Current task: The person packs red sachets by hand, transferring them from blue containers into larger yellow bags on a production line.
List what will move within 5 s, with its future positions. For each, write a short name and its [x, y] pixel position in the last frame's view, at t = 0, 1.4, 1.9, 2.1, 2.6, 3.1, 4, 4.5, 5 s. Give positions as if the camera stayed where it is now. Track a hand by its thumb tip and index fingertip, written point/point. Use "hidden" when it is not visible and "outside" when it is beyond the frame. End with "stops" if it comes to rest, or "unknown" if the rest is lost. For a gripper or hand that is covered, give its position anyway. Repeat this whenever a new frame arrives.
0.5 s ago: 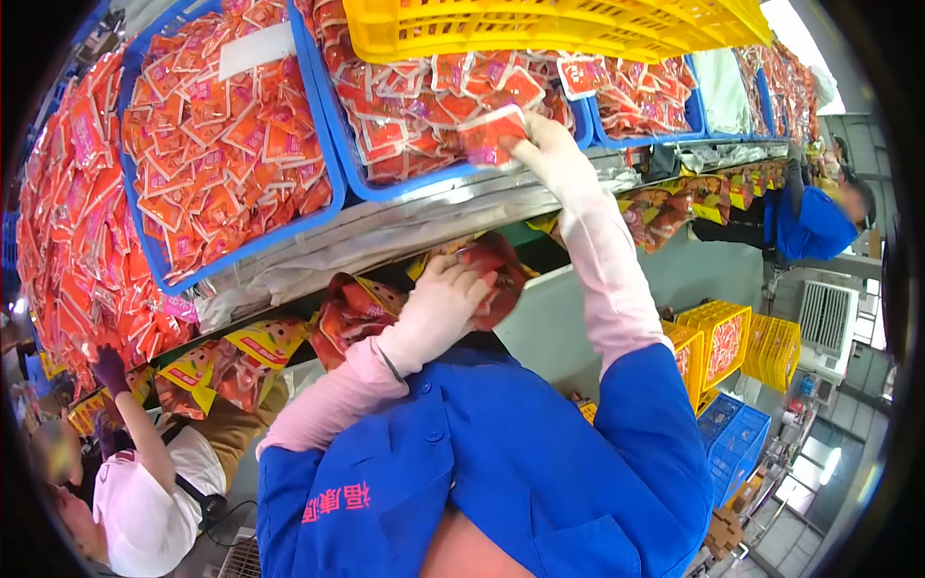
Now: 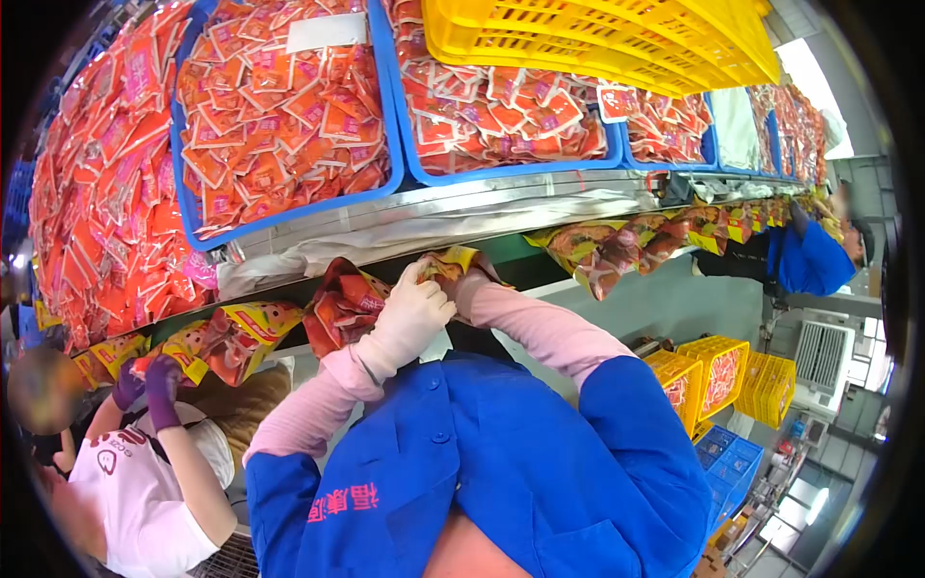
red sachet with white edges: hidden hidden hidden hidden [453, 150] [444, 281] hidden hidden hidden
red sachet with white edges: hidden hidden hidden hidden hidden hidden [474, 144] [489, 280] hidden
yellow and red snack bag: [455, 272] [278, 290] [278, 290] [278, 290] [278, 290] [278, 290] hidden hidden hidden
yellow and red snack bag: [590, 253] [497, 292] [447, 260] [431, 266] [237, 331] [237, 331] [237, 331] [237, 331] hidden
yellow and red snack bag: hidden [543, 236] [543, 236] [543, 236] [543, 236] [450, 293] [367, 305] stops
yellow and red snack bag: hidden [647, 227] [647, 227] [647, 227] [647, 227] [647, 227] [647, 227] [472, 281] [428, 306]
left hand: [440, 309]/[439, 310] [489, 314]/[499, 296] [441, 318]/[439, 317] [415, 312]/[417, 306] [361, 166]/[351, 156] [442, 310]/[436, 295] [354, 170]/[346, 168] [473, 312]/[464, 293] [397, 294]/[395, 289]
right hand: [453, 303]/[457, 300] [530, 281]/[516, 256] [442, 312]/[441, 306] [427, 308]/[424, 302] [458, 137]/[459, 137] [476, 284]/[469, 276] [487, 138]/[491, 135] [503, 295]/[493, 275] [427, 291]/[426, 290]

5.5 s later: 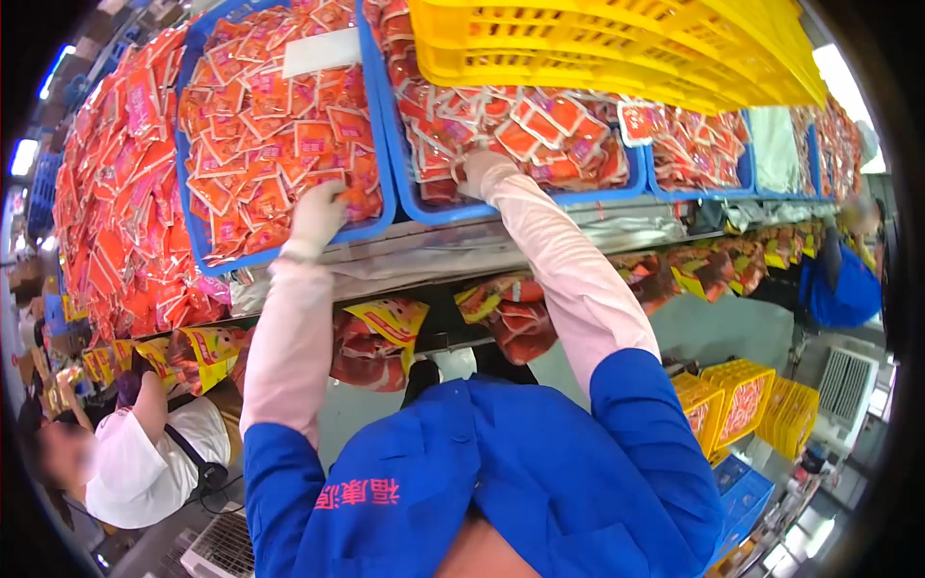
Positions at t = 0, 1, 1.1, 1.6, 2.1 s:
red sachet with white edges: hidden hidden hidden [522, 162] [549, 182]
small orange-red sachet: hidden hidden hidden [320, 211] [451, 321]
yellow and red snack bag: [510, 315] [386, 366] [364, 356] stops
yellow and red snack bag: hidden hidden [503, 319] [503, 319] [451, 363]
left hand: [345, 202]/[346, 193] [368, 303]/[365, 298] [321, 209]/[312, 207] [327, 217]/[332, 210] [446, 359]/[449, 345]
right hand: [458, 179]/[464, 164] [438, 301]/[438, 295] [490, 175]/[495, 163] [527, 160]/[539, 156] [564, 181]/[562, 166]

